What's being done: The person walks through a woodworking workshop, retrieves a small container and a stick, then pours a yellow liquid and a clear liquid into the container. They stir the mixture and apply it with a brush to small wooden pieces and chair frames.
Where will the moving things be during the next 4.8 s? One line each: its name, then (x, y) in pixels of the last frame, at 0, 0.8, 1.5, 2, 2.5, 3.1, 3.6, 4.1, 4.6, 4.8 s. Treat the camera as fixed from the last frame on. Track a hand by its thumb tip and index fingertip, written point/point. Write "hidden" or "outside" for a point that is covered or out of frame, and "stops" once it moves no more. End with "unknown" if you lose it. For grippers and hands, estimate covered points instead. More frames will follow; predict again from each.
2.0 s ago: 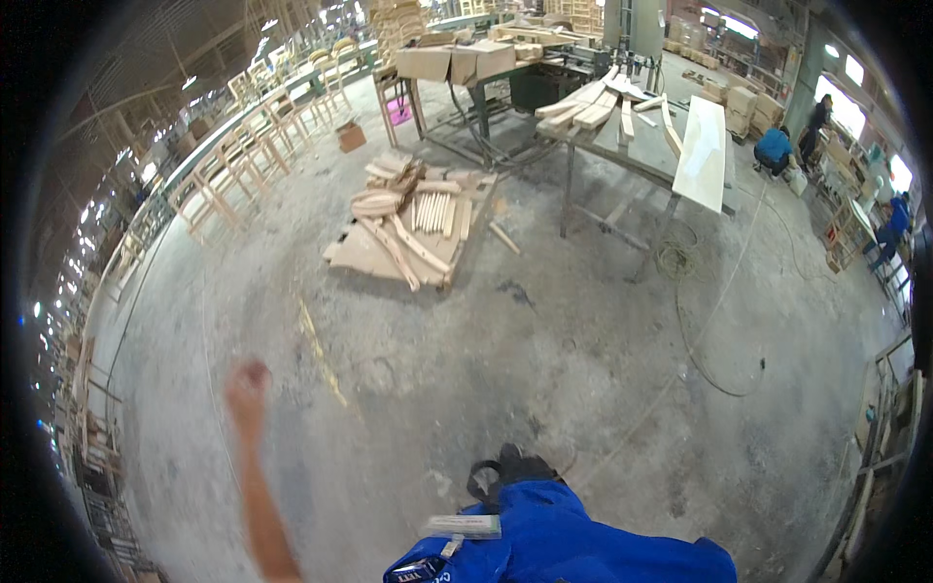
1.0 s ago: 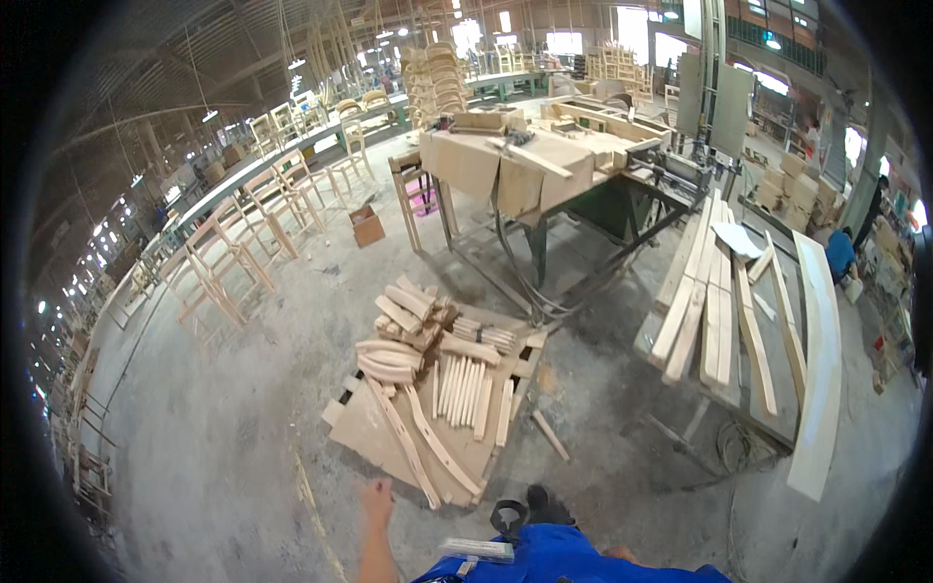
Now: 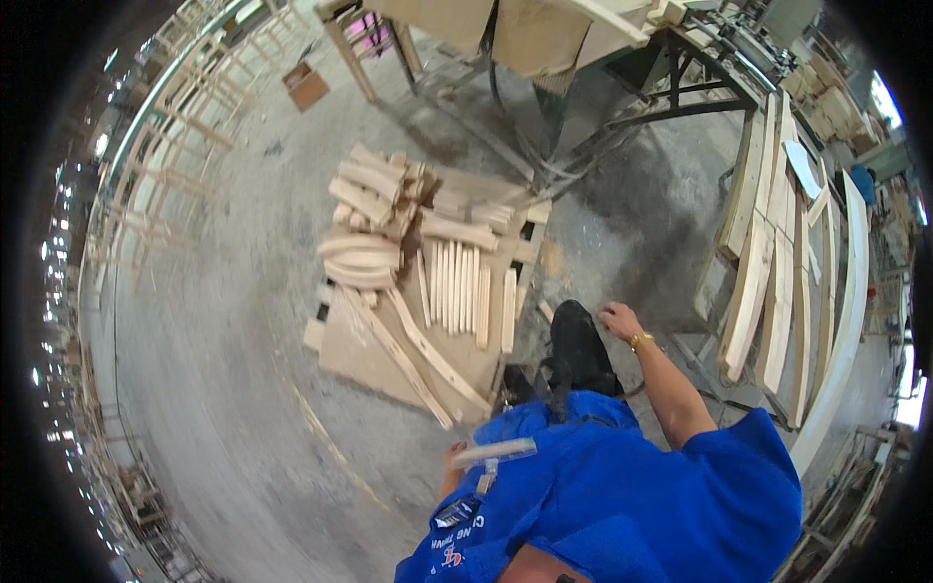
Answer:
thin wooden stick: hidden outside outside (484, 44) (435, 421) (438, 568) (287, 565) outside outside outside
left hand: (465, 434)/(468, 435) outside outside (442, 72)/(450, 74) (439, 429)/(432, 417) (441, 569)/(433, 568) (291, 572)/(289, 567) outside outside outside
right hand: (598, 314)/(597, 312) (558, 2)/outside outside (532, 6)/(522, 14) (425, 407)/(431, 409) (426, 560)/(430, 561) (285, 558)/(286, 560) outside (227, 581)/(229, 582) outside

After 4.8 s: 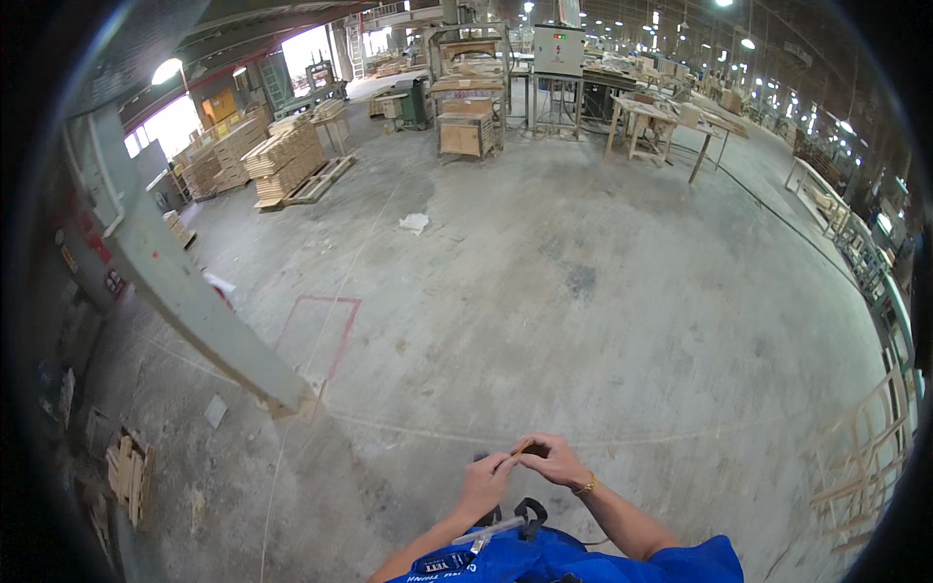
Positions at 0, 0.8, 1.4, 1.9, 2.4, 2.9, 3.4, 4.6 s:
thin wooden stick: (516, 452) (552, 226) (515, 152) (482, 133) (427, 123) (390, 121) (362, 117) (373, 98)
left hand: (516, 461)/(515, 460) (547, 226)/(546, 232) (514, 151)/(516, 155) (483, 134)/(483, 137) (427, 125)/(427, 127) (388, 122)/(390, 124) (361, 118)/(363, 120) (372, 98)/(372, 99)
right hand: (524, 455)/(520, 453) (553, 223)/(552, 226) (518, 150)/(517, 153) (486, 130)/(485, 132) (429, 119)/(429, 121) (390, 119)/(390, 121) (363, 116)/(363, 117) (373, 97)/(373, 98)

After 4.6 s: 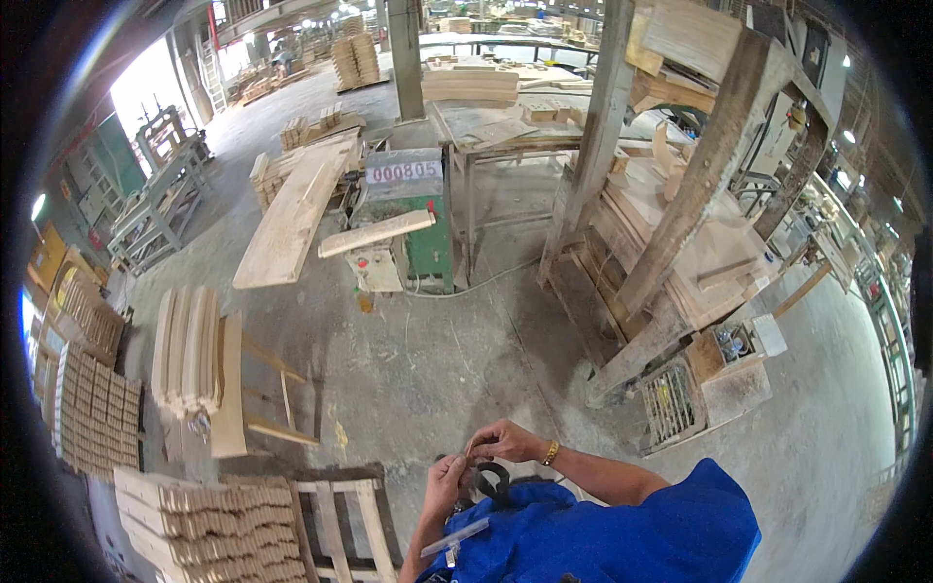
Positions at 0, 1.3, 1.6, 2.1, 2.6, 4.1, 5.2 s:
thin wooden stick: (469, 455) (485, 226) (495, 236) (512, 346) (537, 472) hidden hidden
left hand: (464, 458)/(474, 466) (473, 224)/(476, 229) (475, 232)/(479, 238) (499, 327)/(500, 333) (535, 470)/(536, 470) unknown
right hand: (475, 455)/(471, 456) (493, 223)/(491, 228) (533, 250)/(531, 253) (524, 362)/(519, 364) (541, 484)/(531, 483) outside unknown

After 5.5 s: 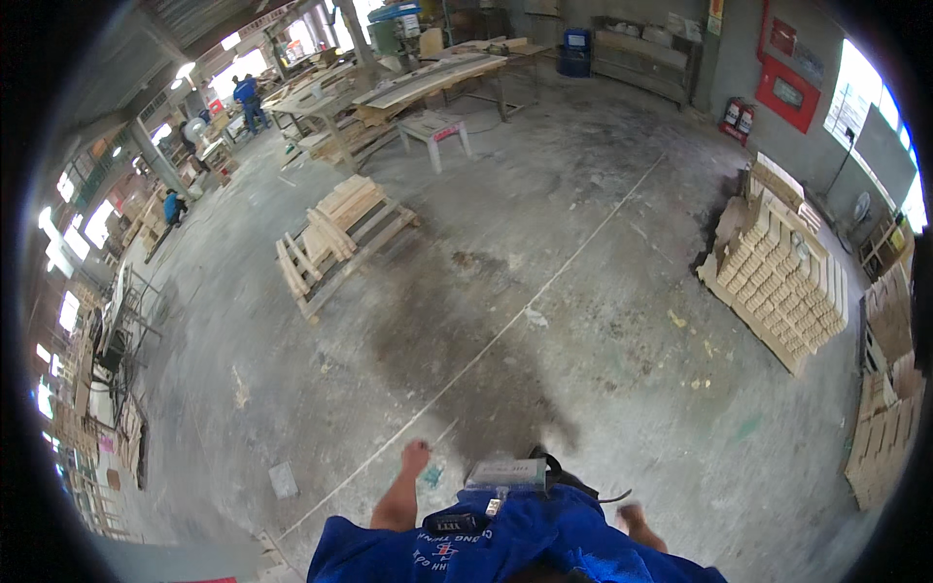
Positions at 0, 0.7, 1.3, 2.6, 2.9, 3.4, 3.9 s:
thin wooden stick: (424, 449) (598, 176) (598, 106) (581, 41) (583, 38) (559, 30) (528, 26)
left hand: (435, 437)/(435, 436) (548, 180)/(543, 185) (551, 103)/(550, 108) (576, 40)/(576, 41) (572, 38)/(572, 39) (554, 34)/(553, 34) (524, 29)/(523, 30)
right hand: (620, 498)/(619, 504) (595, 169)/(593, 176) (594, 107)/(593, 112) (586, 40)/(585, 41) (579, 38)/(579, 40) (556, 30)/(556, 32) (526, 25)/(526, 27)

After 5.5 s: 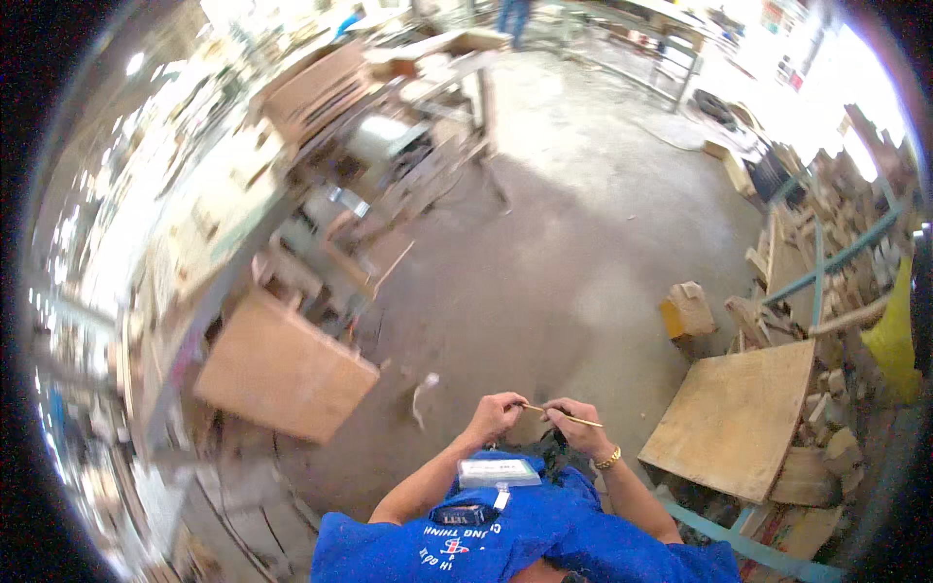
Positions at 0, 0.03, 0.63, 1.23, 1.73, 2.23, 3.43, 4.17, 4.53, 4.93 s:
thin wooden stick: (563, 415) (572, 401) (671, 198) (702, 120) (695, 86) (722, 75) (775, 98) (838, 136) (859, 167) (855, 167)
left hand: (518, 404)/(525, 399) (529, 392)/(535, 387) (648, 198)/(650, 200) (686, 115)/(688, 119) (683, 88)/(682, 90) (715, 72)/(714, 75) (766, 89)/(766, 90) (816, 125)/(816, 126) (853, 153)/(852, 154) (849, 152)/(847, 150)
right hand: (553, 410)/(548, 408) (564, 395)/(558, 394) (662, 189)/(659, 194) (692, 111)/(689, 113) (704, 83)/(703, 84) (726, 75)/(726, 77) (771, 90)/(769, 90) (838, 135)/(837, 135) (858, 166)/(859, 167) (855, 167)/(855, 168)

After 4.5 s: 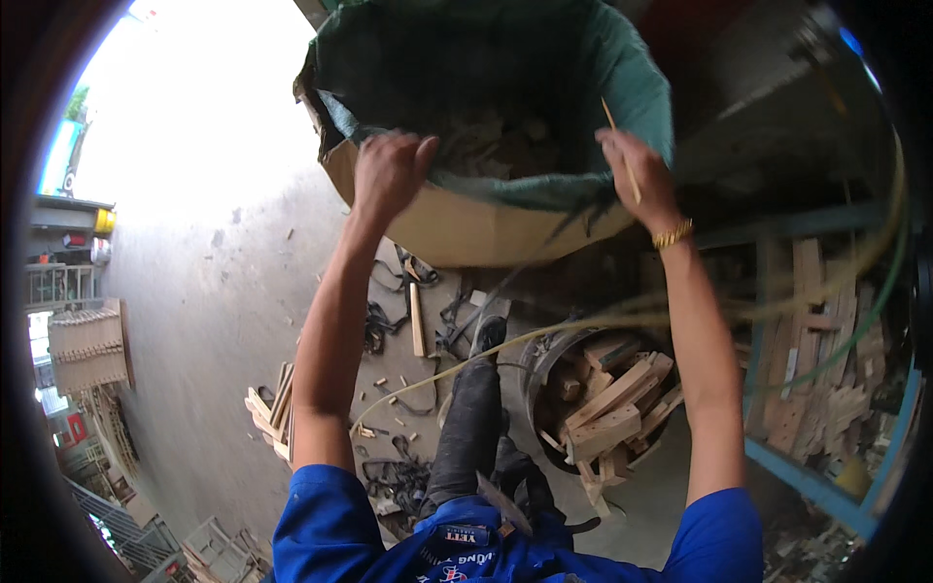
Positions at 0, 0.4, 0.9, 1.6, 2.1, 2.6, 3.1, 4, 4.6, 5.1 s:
thin wooden stick: (621, 150) (612, 177) (646, 78) (650, 69) (643, 66) (704, 539) outside outside outside outside
small round container on a dark green sheet: hidden hidden hidden (550, 133) (563, 90) (647, 300) (635, 549) (650, 560) outside outside
left hand: (429, 137)/(423, 147) (427, 178)/(417, 197) (506, 113)/(504, 106) (539, 109)/(531, 100) (524, 56)/(524, 63) (559, 291)/(567, 270) (642, 541)/(644, 530) (658, 557)/(666, 541) (666, 574)/(667, 567) outside
right hand: (606, 147)/(602, 140) (605, 174)/(603, 170) (639, 82)/(635, 72) (642, 81)/(640, 71) (633, 58)/(640, 54) (714, 520)/(707, 512) outside outside outside outside

